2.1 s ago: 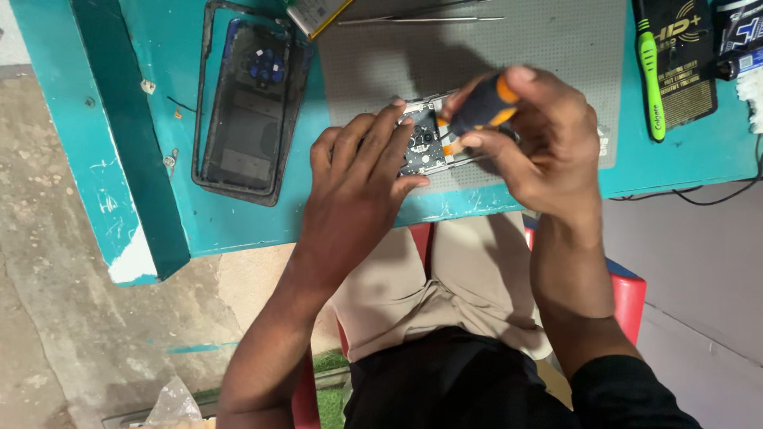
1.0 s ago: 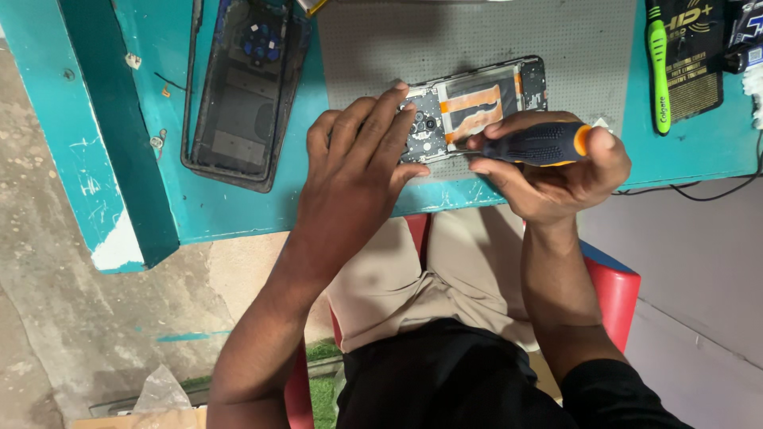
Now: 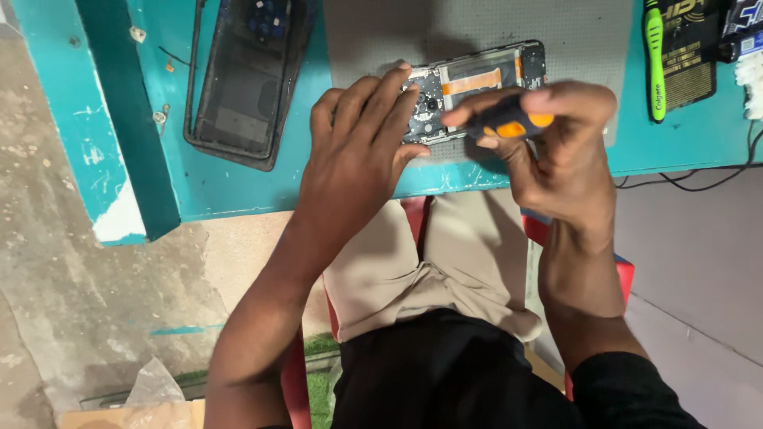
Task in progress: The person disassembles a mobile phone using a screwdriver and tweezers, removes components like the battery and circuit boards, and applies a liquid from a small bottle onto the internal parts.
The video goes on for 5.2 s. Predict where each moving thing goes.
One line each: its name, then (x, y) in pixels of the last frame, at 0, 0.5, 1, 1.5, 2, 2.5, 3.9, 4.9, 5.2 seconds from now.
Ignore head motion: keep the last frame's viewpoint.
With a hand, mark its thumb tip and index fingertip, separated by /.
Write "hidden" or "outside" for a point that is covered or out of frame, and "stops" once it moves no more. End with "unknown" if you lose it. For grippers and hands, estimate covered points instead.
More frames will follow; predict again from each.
black and orange screwdriver: (507, 120) (497, 119) (502, 114) (510, 116) (512, 109) (516, 107) (522, 109) (519, 107) (513, 107)
left hand: (427, 158)/(409, 89) (426, 156)/(409, 91) (409, 136)/(407, 95) (398, 127)/(396, 110) stops
right hand: (499, 125)/(526, 97) (484, 130)/(513, 93) (472, 134)/(526, 89) (480, 143)/(542, 96) (469, 143)/(552, 86) (476, 136)/(559, 91) (475, 136)/(562, 92) (469, 135)/(551, 81) (462, 140)/(549, 86)

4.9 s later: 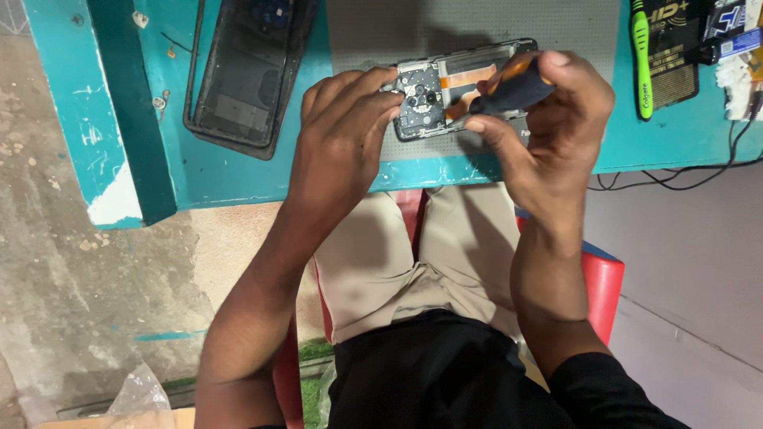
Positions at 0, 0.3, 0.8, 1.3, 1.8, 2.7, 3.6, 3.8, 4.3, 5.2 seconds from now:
black and orange screwdriver: (513, 92) (507, 92) (512, 94) (509, 99) (512, 97) (511, 98) (546, 90) (539, 98) (498, 117) (452, 113)
right hand: (464, 123)/(544, 62) (458, 128)/(542, 68) (473, 122)/(555, 71) (465, 131)/(544, 78) (465, 126)/(554, 74) (464, 137)/(552, 76) (489, 115)/(613, 76) (475, 119)/(616, 88) (438, 135)/(561, 109) (409, 143)/(495, 97)

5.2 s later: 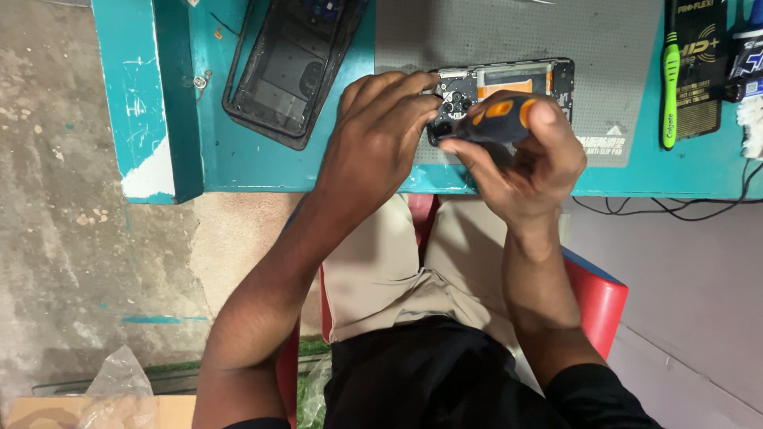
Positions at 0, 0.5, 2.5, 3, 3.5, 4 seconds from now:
black and orange screwdriver: (494, 122) (495, 116) (521, 140) (512, 130) (503, 132) (516, 129)
opened phone body: (498, 93) (509, 86) (610, 102) (610, 102) (572, 126) (558, 160)
left hand: (427, 121)/(431, 102) (427, 125)/(437, 103) outside (435, 150)/(456, 113) (434, 160)/(446, 118) (457, 146)/(476, 101)
right hand: (442, 147)/(547, 109) (441, 134)/(541, 101) (454, 146)/(548, 144) (475, 159)/(539, 106) (474, 155)/(542, 111) (483, 140)/(563, 103)

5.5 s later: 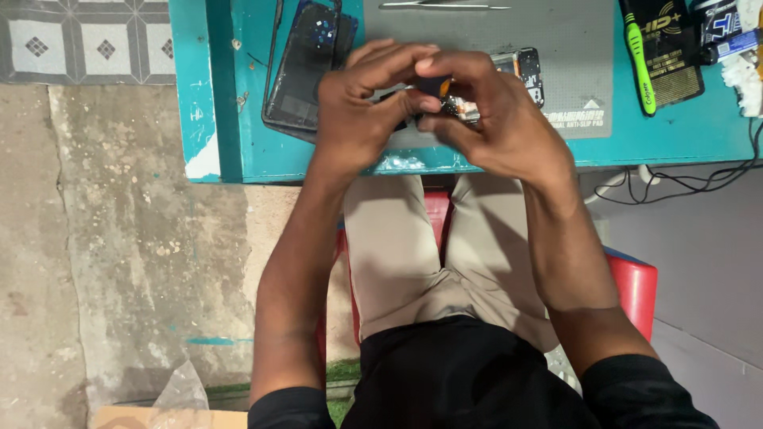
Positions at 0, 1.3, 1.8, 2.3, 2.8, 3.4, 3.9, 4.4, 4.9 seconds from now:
black and orange screwdriver: (434, 87) (435, 79) (429, 84) (434, 81) (440, 84) (425, 91) (424, 90) (431, 99) (433, 104)
left hand: (434, 102)/(430, 58) (442, 97)/(437, 45) (434, 103)/(436, 48) (445, 102)/(429, 47) (451, 105)/(429, 52) (429, 104)/(432, 59) (439, 108)/(431, 58) (441, 130)/(433, 79) (445, 119)/(435, 75)
right hand: (429, 123)/(433, 67) (443, 111)/(443, 51) (445, 106)/(440, 58) (430, 104)/(437, 59) (429, 126)/(446, 69) (430, 125)/(429, 71) (445, 113)/(439, 68) (422, 133)/(443, 85) (439, 128)/(434, 88)

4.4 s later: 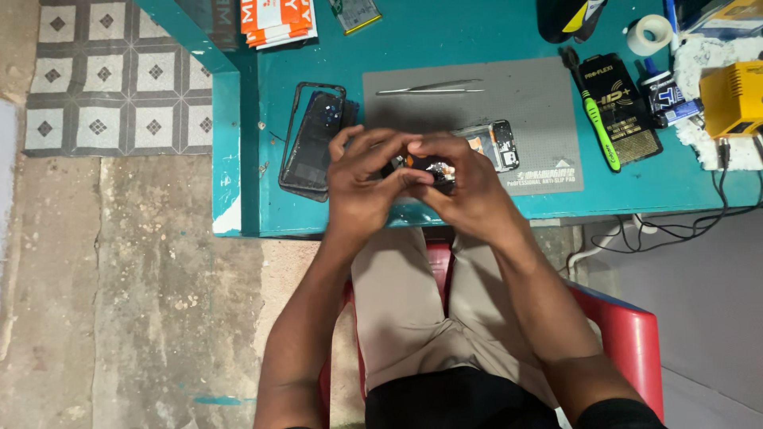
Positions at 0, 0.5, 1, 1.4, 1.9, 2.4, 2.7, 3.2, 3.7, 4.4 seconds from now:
black and orange screwdriver: (416, 160) (419, 163) (429, 157) (431, 154) (432, 154) (437, 156) (441, 159) (441, 152) (435, 154) (456, 101)
opened phone body: (471, 147) (471, 147) (456, 168) (459, 161) (458, 161) (456, 157) (455, 156) (455, 156) (456, 156) (453, 163)
left hand: (426, 183)/(416, 145) (428, 175)/(418, 142) (402, 183)/(398, 155) (406, 187)/(405, 179) (403, 179)/(399, 171) (406, 178)/(398, 170) (406, 179)/(399, 169) (391, 182)/(403, 167) (392, 187)/(412, 155) (424, 218)/(438, 193)
right hand: (411, 186)/(424, 149) (426, 181)/(419, 150) (442, 182)/(436, 144) (434, 177)/(441, 140) (428, 182)/(439, 138) (422, 193)/(452, 144) (430, 186)/(456, 145) (422, 182)/(450, 132) (427, 183)/(443, 141) (439, 130)/(478, 76)

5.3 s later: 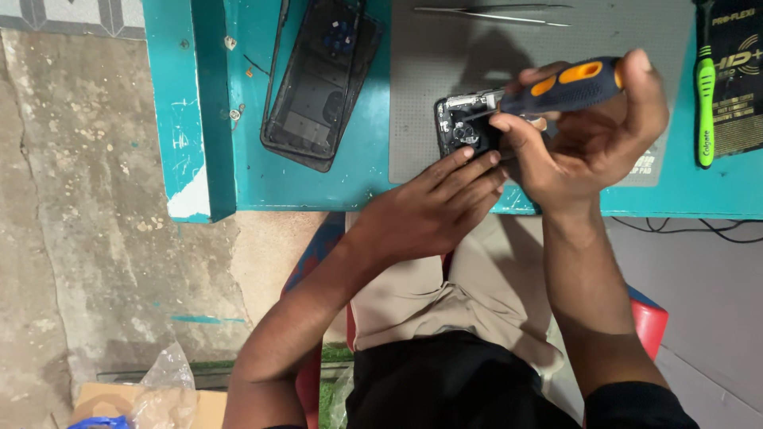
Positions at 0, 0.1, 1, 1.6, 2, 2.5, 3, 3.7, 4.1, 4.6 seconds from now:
black and orange screwdriver: (557, 88) (555, 91) (537, 117) (622, 109) (629, 79) (600, 65) (543, 69) (514, 67) (518, 57) (509, 64)
opened phone body: (501, 117) (500, 117) (508, 111) (510, 117) (512, 122) (504, 124) (489, 126) (487, 127) stops
left hand: (475, 208)/(498, 178) (479, 212)/(502, 177) (478, 215)/(497, 187) (441, 155)/(435, 119) (448, 155)/(434, 122) (466, 167)/(439, 138) stops
right hand: (499, 114)/(634, 63) (493, 117)/(629, 68) (484, 139)/(595, 97) (539, 121)/(730, 105) (545, 98)/(728, 69) (531, 91)/(672, 50) (491, 94)/(604, 40) (474, 94)/(562, 32) (472, 88)/(562, 14) (471, 94)/(543, 27)

